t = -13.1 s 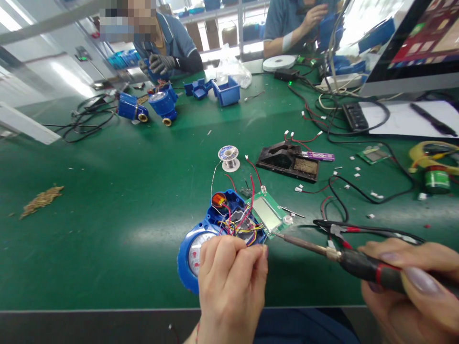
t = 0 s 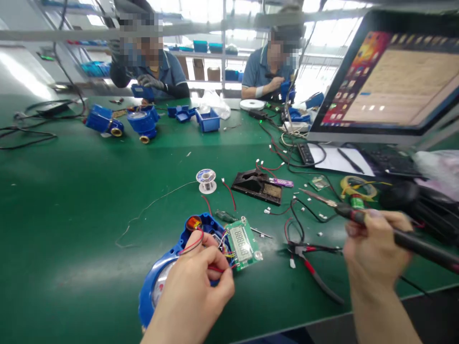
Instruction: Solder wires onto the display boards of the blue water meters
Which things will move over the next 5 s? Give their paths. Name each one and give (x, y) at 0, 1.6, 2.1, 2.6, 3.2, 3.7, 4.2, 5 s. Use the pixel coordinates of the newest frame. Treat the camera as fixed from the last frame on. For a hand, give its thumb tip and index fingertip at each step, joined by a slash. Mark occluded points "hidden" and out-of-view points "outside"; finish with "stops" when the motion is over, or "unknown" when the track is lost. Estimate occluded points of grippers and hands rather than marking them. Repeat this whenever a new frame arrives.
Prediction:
black and red soldering iron: (367, 220) hidden hidden (288, 204) (267, 205) (262, 206) (262, 206) (273, 205)
thin solder wire strand: (149, 205) (149, 205) (160, 195) (170, 186) (179, 178) (176, 178) (175, 178) (188, 171)
red and black wire lead: (201, 250) hidden hidden hidden (199, 280) (199, 280) (199, 280) hidden

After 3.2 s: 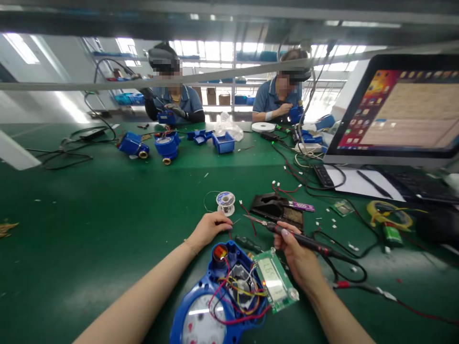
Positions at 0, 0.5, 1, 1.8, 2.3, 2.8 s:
thin solder wire strand: (207, 205) (205, 205) (204, 206) (218, 200) hidden hidden
right hand: (284, 231)/(279, 224) (281, 232)/(277, 226) (280, 232)/(276, 225) (298, 227)/(289, 227) unknown

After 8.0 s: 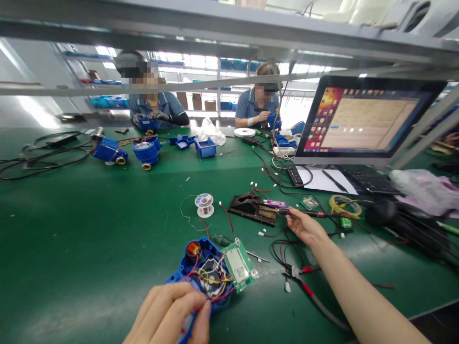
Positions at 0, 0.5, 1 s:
black and red soldering iron: hidden (307, 210) (267, 196)
blue water meter with display board: (201, 282) (197, 287) (188, 301)

